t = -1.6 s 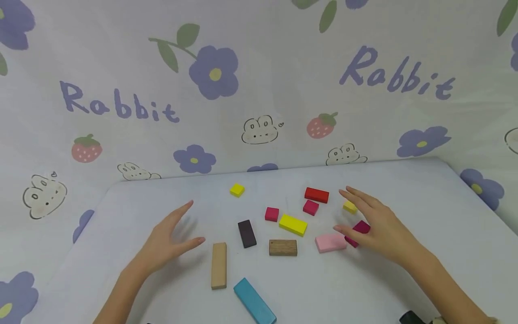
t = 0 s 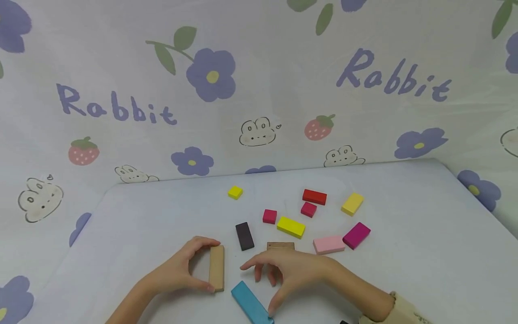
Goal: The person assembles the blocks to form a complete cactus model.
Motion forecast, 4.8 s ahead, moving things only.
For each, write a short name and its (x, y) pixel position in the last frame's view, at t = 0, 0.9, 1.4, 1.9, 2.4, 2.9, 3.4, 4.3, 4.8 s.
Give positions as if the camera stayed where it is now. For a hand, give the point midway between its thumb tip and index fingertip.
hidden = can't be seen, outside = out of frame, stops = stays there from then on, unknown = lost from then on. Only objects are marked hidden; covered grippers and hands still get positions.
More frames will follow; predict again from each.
long tan wooden block: (217, 268) (216, 268) (217, 268) (223, 264) (239, 262) (252, 266) (260, 290) (275, 297) (275, 300)
long blue block: (253, 304) (252, 305) (254, 301) (263, 294) (271, 288) (274, 275) (272, 261) (272, 242) (272, 247)
brown wood-grain block: (281, 248) (281, 248) (281, 248) (281, 248) (281, 248) (277, 244) (276, 232) (279, 226) (280, 223)
bright yellow rectangular block: (291, 227) (291, 227) (291, 227) (291, 227) (291, 227) (291, 227) (291, 223) (295, 213) (294, 213)
left hand: (227, 256) (228, 258) (228, 258) (235, 254) (249, 251) (260, 255) (267, 275) (281, 284) (280, 286)
right hand: (258, 276) (258, 289) (259, 287) (267, 279) (274, 273) (276, 261) (275, 249) (276, 235) (276, 238)

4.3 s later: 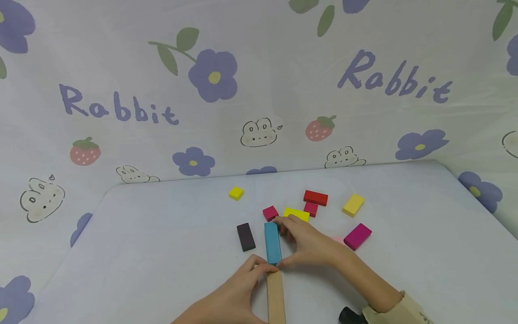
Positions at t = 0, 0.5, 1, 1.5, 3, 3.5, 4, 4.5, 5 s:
long blue block: (273, 243) (273, 248) (271, 249) (270, 251) stops
left hand: (283, 284) (281, 287) (275, 286) (275, 287) (280, 257) (283, 258) (282, 261) stops
right hand: (277, 236) (277, 238) (277, 238) (276, 240) (279, 229) (289, 222) (294, 222) stops

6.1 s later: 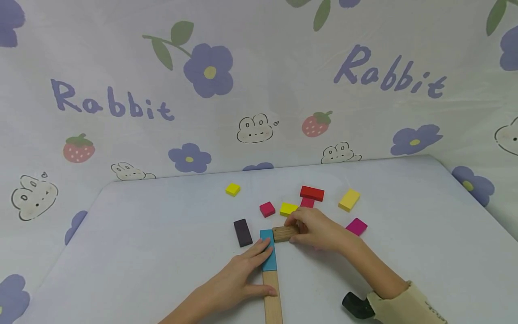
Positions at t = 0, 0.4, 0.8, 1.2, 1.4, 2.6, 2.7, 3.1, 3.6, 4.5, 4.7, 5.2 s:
pale yellow block: (349, 200) (349, 200) (349, 200) (349, 200) (349, 200) (349, 200) (349, 200) (349, 199) (346, 201) (321, 210) (317, 216) (312, 222)
right hand: (290, 227) (290, 229) (290, 229) (297, 219) (303, 216) (344, 192) (346, 193) (346, 198) (343, 199) (320, 208) (315, 212) (311, 217)

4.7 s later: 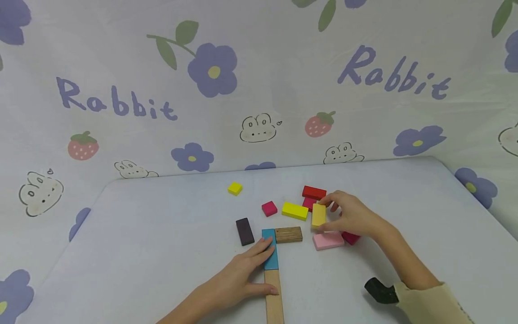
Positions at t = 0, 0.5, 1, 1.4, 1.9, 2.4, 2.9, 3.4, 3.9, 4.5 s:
pale yellow block: (319, 216) (314, 222) (309, 219) (305, 214) (297, 210) (294, 210) (296, 214) stops
bright yellow rectangular block: (295, 212) (295, 212) (290, 211) (287, 209) (278, 207) stops
small crimson square block: (270, 209) (270, 209) (270, 209) (267, 208) (261, 206) stops
small crimson square block: (308, 203) (308, 203) (307, 202) (302, 198) (293, 194) stops
right hand: (317, 212) (313, 218) (308, 215) (304, 209) (297, 206) (297, 203) (298, 207) (299, 208) (298, 207) (282, 199)

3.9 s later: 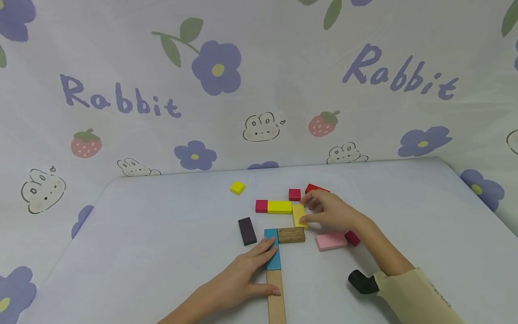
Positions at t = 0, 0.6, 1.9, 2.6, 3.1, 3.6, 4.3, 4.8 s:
bright yellow rectangular block: (280, 207) (279, 207) (257, 208) stops
small crimson square block: (261, 206) (261, 206) (240, 207) stops
small crimson square block: (295, 194) (295, 194) (295, 194) (294, 194) (295, 194) (283, 205) (274, 217) (272, 221)
right hand: (301, 207) (285, 199) (259, 203) (290, 190) (292, 191) (282, 201) (273, 211) (272, 213)

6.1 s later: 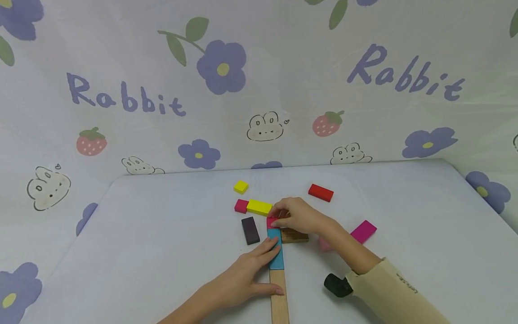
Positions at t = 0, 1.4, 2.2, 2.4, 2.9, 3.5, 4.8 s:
magenta rectangular block: (363, 231) (363, 231) (363, 237) (366, 240) (377, 252) (375, 251) (337, 212)
right hand: (274, 216) (320, 200) (352, 224) (357, 228) (362, 232) (368, 239) (336, 204)

